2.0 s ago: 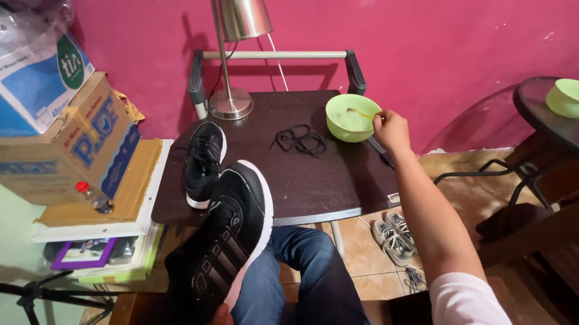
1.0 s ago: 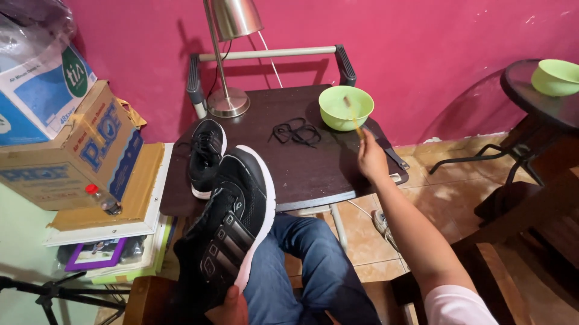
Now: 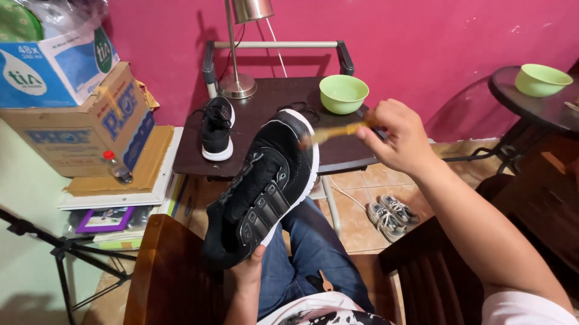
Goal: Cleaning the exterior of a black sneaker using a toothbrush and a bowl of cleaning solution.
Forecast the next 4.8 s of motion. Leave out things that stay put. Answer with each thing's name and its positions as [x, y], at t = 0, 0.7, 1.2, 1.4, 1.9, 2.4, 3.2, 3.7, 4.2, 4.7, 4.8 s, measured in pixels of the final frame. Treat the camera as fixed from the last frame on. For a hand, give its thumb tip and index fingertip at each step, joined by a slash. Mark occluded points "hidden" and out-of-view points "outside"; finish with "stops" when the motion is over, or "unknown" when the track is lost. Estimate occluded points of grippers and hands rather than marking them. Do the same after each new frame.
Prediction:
black sneaker with white sole: [262, 190] [286, 202] [287, 199] [285, 195] [287, 196] [290, 198] [270, 193] stops
yellow toothbrush: [341, 131] [378, 113] [389, 148] [389, 151] [402, 148] [388, 153] [337, 154] [337, 150] [334, 146] [330, 151] [332, 153]
left hand: [261, 247]/[234, 220] [252, 307]/[221, 271] [267, 277]/[234, 244] [271, 260]/[238, 229] [271, 254]/[248, 219] [273, 252]/[251, 216] [269, 236]/[237, 216] [265, 238]/[232, 217] [272, 236]/[225, 218] stops
right hand: [357, 127]/[370, 126] [404, 115]/[419, 110] [414, 151]/[423, 135] [415, 154]/[426, 139] [419, 158]/[429, 147] [417, 150]/[426, 140] [350, 160]/[360, 156] stops

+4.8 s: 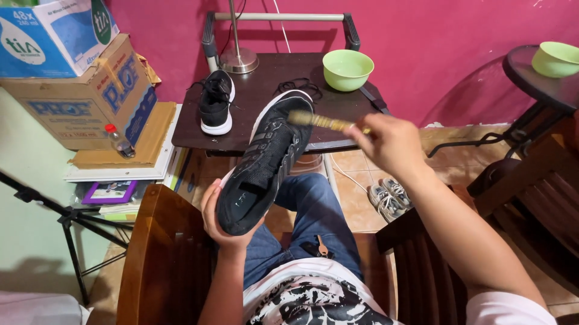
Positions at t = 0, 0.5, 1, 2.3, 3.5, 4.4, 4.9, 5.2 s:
black sneaker with white sole: [263, 162] [266, 163] [263, 161] [264, 163] [256, 168] [259, 174] [256, 164] [259, 164]
yellow toothbrush: [329, 124] [332, 132] [341, 130] [352, 127] [347, 138] [341, 173] [333, 164] [335, 156]
left hand: [267, 204]/[220, 187] [269, 207]/[220, 186] [264, 206]/[217, 188] [260, 207]/[218, 181] [241, 212]/[199, 184] [241, 215]/[203, 187] [241, 216]/[203, 196] [246, 210]/[208, 189]
right hand: [350, 131]/[359, 129] [354, 135]/[365, 133] [364, 138]/[376, 138] [371, 141]/[383, 139] [366, 144]/[371, 139] [363, 161]/[367, 155] [363, 156]/[370, 153] [359, 159]/[366, 159]

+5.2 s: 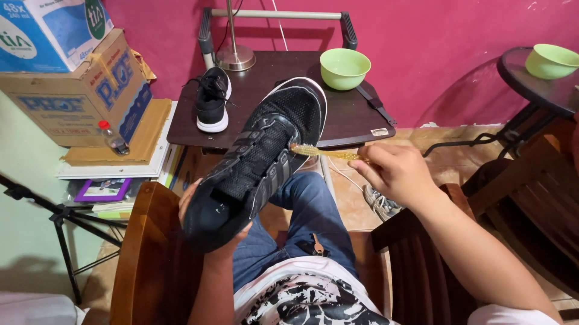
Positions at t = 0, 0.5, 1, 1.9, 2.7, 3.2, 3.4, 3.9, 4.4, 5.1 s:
black sneaker with white sole: [256, 162] [259, 165] [268, 162] [274, 159] [282, 178] [284, 174] [280, 171] [274, 162] [275, 159] [271, 157]
yellow toothbrush: [332, 154] [329, 142] [337, 142] [353, 148] [365, 157] [382, 142] [368, 155] [351, 165] [355, 153] [343, 148]
left hand: [242, 208]/[204, 187] [223, 224]/[206, 193] [232, 228]/[217, 192] [272, 210]/[220, 185] [237, 234]/[227, 200] [250, 212]/[229, 196] [258, 214]/[222, 186] [253, 213]/[217, 188] [265, 207]/[216, 185] [262, 204]/[222, 185]
right hand: [356, 158]/[363, 158] [357, 157]/[361, 155] [364, 160]/[368, 158] [374, 167]/[382, 168] [389, 172]/[391, 166] [403, 166]/[412, 160] [398, 172]/[405, 168] [380, 178]/[384, 172] [380, 168]/[381, 162] [369, 158]/[372, 153]

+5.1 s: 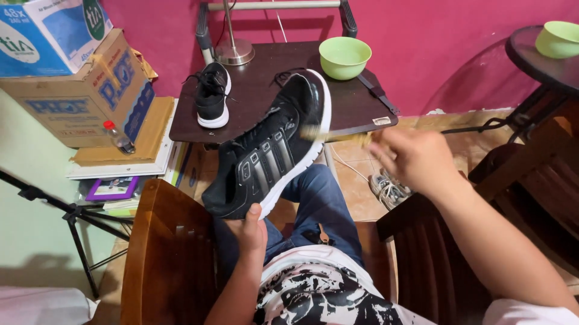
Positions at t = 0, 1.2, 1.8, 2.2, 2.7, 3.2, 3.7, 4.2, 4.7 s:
black sneaker with white sole: [270, 149] [253, 145] [251, 144] [255, 144] [255, 143] [256, 145] [256, 149] [249, 153] [238, 150]
yellow toothbrush: [340, 136] [337, 82] [330, 101] [320, 130] [324, 128] [339, 92] [334, 93] [310, 111] [303, 111]
left hand: [262, 196]/[222, 179] [236, 198]/[216, 173] [234, 205]/[218, 174] [237, 204]/[220, 174] [237, 204]/[220, 175] [238, 206]/[222, 174] [247, 197]/[215, 177] [241, 194]/[206, 177] [243, 193]/[207, 182]
right hand: [367, 146]/[370, 141] [369, 102]/[368, 94] [375, 95]/[350, 86] [349, 113]/[349, 102] [348, 115]/[353, 106] [359, 95]/[365, 89] [348, 105]/[352, 95] [323, 118]/[325, 110] [313, 119]/[315, 113]

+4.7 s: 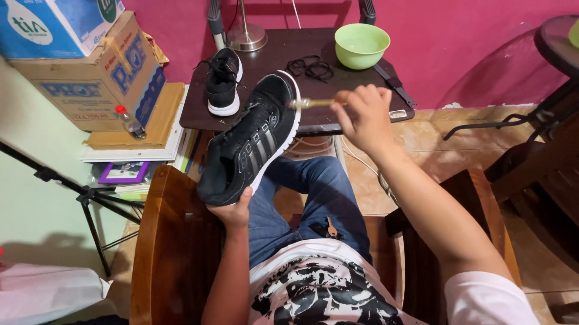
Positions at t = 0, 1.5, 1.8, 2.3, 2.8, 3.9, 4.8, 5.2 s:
black sneaker with white sole: [251, 141] [266, 146] [266, 142] [266, 141] [266, 143] [274, 138] [270, 139] [264, 133]
yellow toothbrush: [319, 103] [327, 118] [331, 114] [341, 104] [340, 124] [340, 132] [338, 129] [344, 93]
left hand: [254, 185]/[218, 171] [261, 188]/[218, 175] [261, 184]/[218, 174] [269, 194]/[217, 174] [256, 185]/[220, 168] [258, 182]/[228, 164] [263, 188]/[225, 170] [269, 190]/[217, 177]
right hand: [329, 112]/[332, 106] [336, 122]/[336, 115] [343, 122]/[344, 113] [356, 114]/[357, 107] [353, 126]/[356, 117] [361, 127]/[364, 117] [359, 124]/[364, 117] [360, 106]/[366, 101]

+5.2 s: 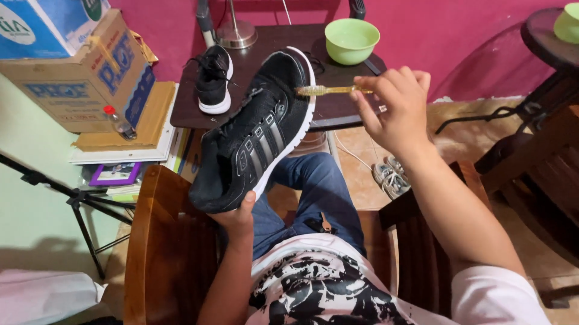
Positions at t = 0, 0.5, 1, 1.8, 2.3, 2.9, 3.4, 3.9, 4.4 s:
black sneaker with white sole: [255, 133] [259, 139] [268, 147] [263, 143] [251, 137] [270, 142] [274, 132] [271, 134] [266, 136]
yellow toothbrush: [333, 90] [316, 116] [320, 119] [325, 133] [334, 108] [332, 116] [326, 99] [323, 97] [318, 117]
left hand: [261, 189]/[208, 178] [265, 201]/[216, 161] [265, 198]/[216, 181] [266, 203]/[216, 178] [242, 185]/[205, 170] [238, 184]/[236, 165] [241, 185]/[272, 168] [237, 184]/[270, 168] [238, 186]/[257, 167]
right hand: [349, 103]/[354, 98] [328, 122]/[331, 113] [337, 119]/[343, 112] [346, 127]/[347, 120] [348, 113]/[350, 102] [350, 112]/[349, 99] [337, 109]/[337, 98] [335, 107]/[338, 98] [336, 117]/[335, 105]

